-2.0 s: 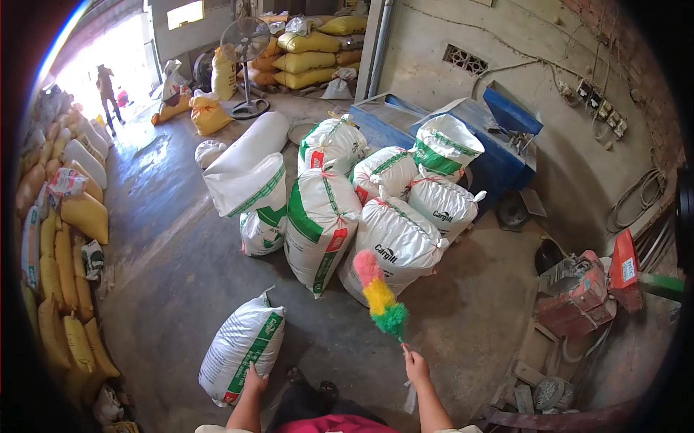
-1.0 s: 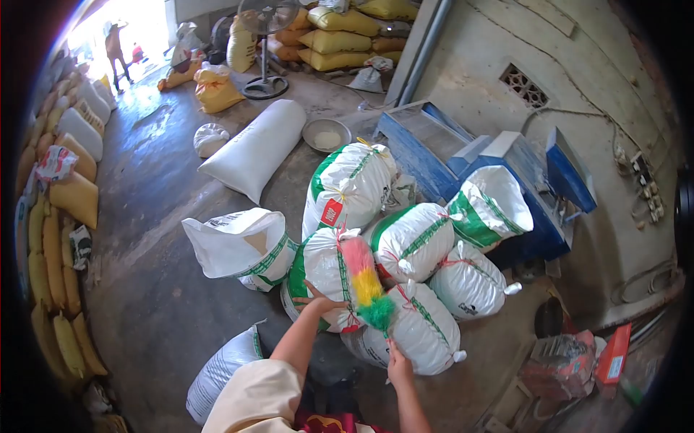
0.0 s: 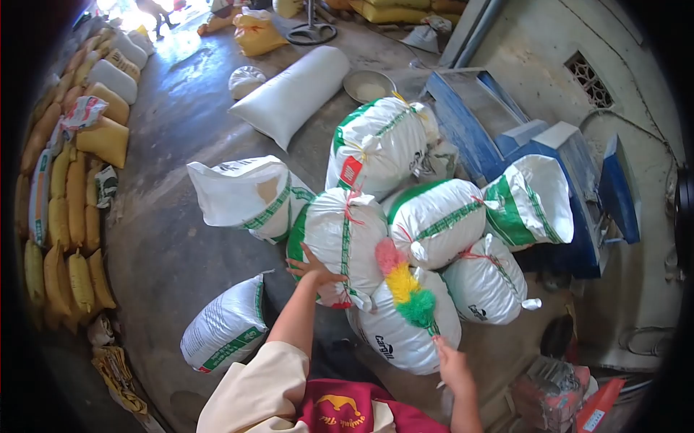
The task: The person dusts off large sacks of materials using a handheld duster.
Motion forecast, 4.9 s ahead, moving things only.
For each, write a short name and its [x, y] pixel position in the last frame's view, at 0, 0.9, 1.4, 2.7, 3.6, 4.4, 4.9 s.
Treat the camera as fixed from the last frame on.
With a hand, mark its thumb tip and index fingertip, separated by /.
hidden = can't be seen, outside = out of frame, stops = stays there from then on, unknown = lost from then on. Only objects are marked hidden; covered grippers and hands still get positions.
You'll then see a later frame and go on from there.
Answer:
pink, yellow and green feather duster: [403, 285] [394, 220] [389, 214] [358, 192] [347, 184] [505, 199] [501, 189]
right hand: [442, 353]/[439, 342] [471, 249]/[463, 241] [460, 255]/[455, 251] [421, 238]/[413, 228] [422, 216]/[416, 212] [514, 250]/[513, 246] [521, 228]/[517, 227]

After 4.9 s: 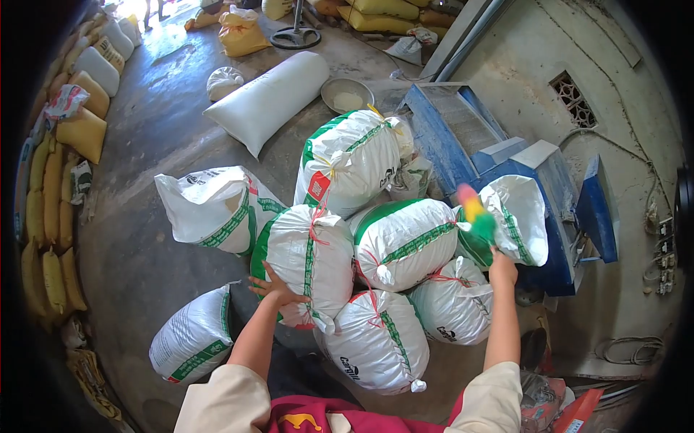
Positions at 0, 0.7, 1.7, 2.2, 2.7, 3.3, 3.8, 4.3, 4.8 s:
pink, yellow and green feather duster: [475, 212] [408, 267] [421, 278] [456, 291] [436, 316] [441, 387] [438, 335] [435, 348] [441, 385]
right hand: [495, 253]/[490, 251] [443, 323]/[446, 325] [441, 340]/[441, 346] [450, 351]/[448, 358] [435, 379]/[434, 385] [452, 420]/[450, 424] [454, 397]/[455, 402] [446, 398]/[445, 402] [449, 429]/outside

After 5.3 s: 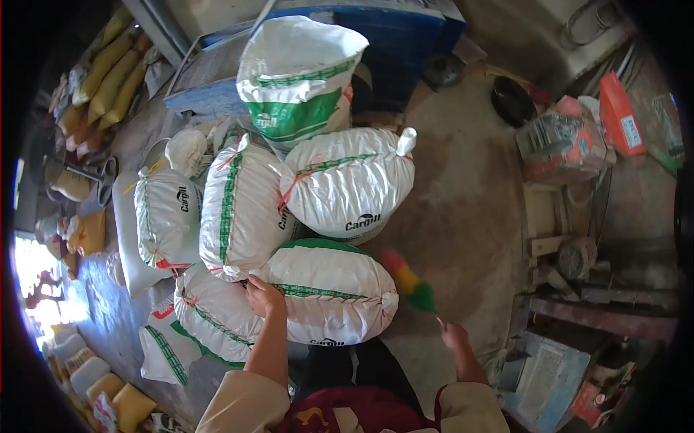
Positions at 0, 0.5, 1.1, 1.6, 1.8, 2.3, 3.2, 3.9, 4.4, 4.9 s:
pink, yellow and green feather duster: [408, 281] [398, 270] [399, 265] [427, 233] [405, 204] [421, 191] [417, 166] [401, 170] [385, 148] [413, 89]
left hand: [251, 275]/[254, 281] [239, 276]/[238, 277] [251, 271]/[249, 276] [246, 275]/[246, 277] [240, 277]/[240, 277] [245, 277]/[244, 279] [251, 278]/[254, 282] [252, 278]/[249, 281] [251, 281]/[249, 282] [313, 199]/[280, 206]
right hand: [443, 323]/[448, 330] [403, 312]/[398, 321] [399, 317]/[397, 320] [412, 291]/[405, 296] [401, 262]/[396, 266] [408, 254]/[403, 254] [430, 259]/[432, 269] [425, 247]/[431, 255] [436, 209]/[441, 219] [451, 146]/[453, 163]

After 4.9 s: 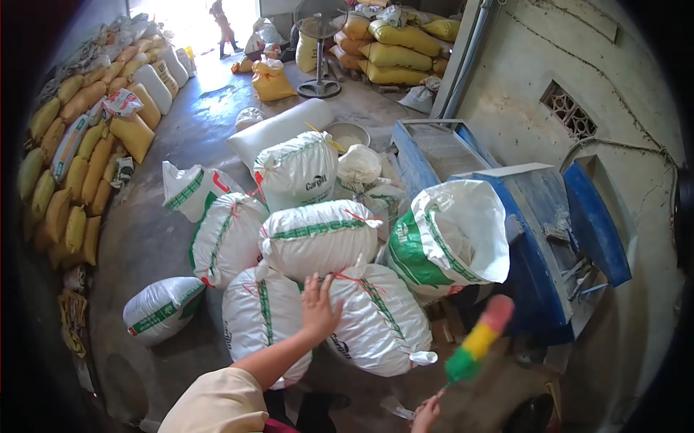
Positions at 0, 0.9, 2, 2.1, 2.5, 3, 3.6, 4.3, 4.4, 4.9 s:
pink, yellow and green feather duster: [478, 341] [402, 346] [404, 354] [390, 367] [432, 351] [436, 357] [438, 341] [415, 336] [421, 334] [401, 341]
left hand: [343, 302]/[328, 278] [387, 316]/[380, 297] stops
right hand: [438, 394]/[423, 401] [391, 387]/[387, 389] [379, 396]/[376, 395] [375, 397]/[372, 398] [401, 389]/[399, 385] [428, 398]/[423, 400] [421, 395]/[416, 400] [408, 357]/[407, 355] [404, 359]/[406, 354] [373, 354]/[372, 358]

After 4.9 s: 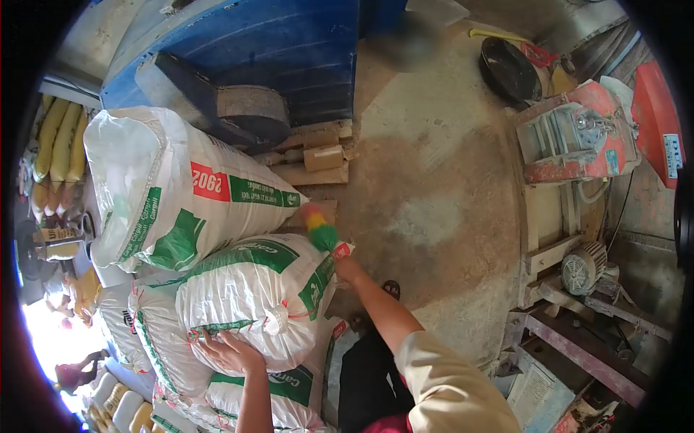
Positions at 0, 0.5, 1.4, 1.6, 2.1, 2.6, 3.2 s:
pink, yellow and green feather duster: [317, 223] [379, 268] [356, 273] [354, 221] [245, 174] [286, 197] [427, 302]
left hand: [220, 331]/[202, 331] [221, 330]/[202, 331] [222, 332]/[201, 333] [223, 333]/[200, 334] [224, 334]/[200, 334] [225, 335]/[200, 335] [362, 414]/[327, 420]
right hand: [325, 265]/[331, 264] [391, 296]/[391, 299] [384, 310]/[387, 320] [386, 291]/[386, 299] [297, 238]/[306, 245] [332, 275]/[339, 283] [472, 338]/[473, 342]

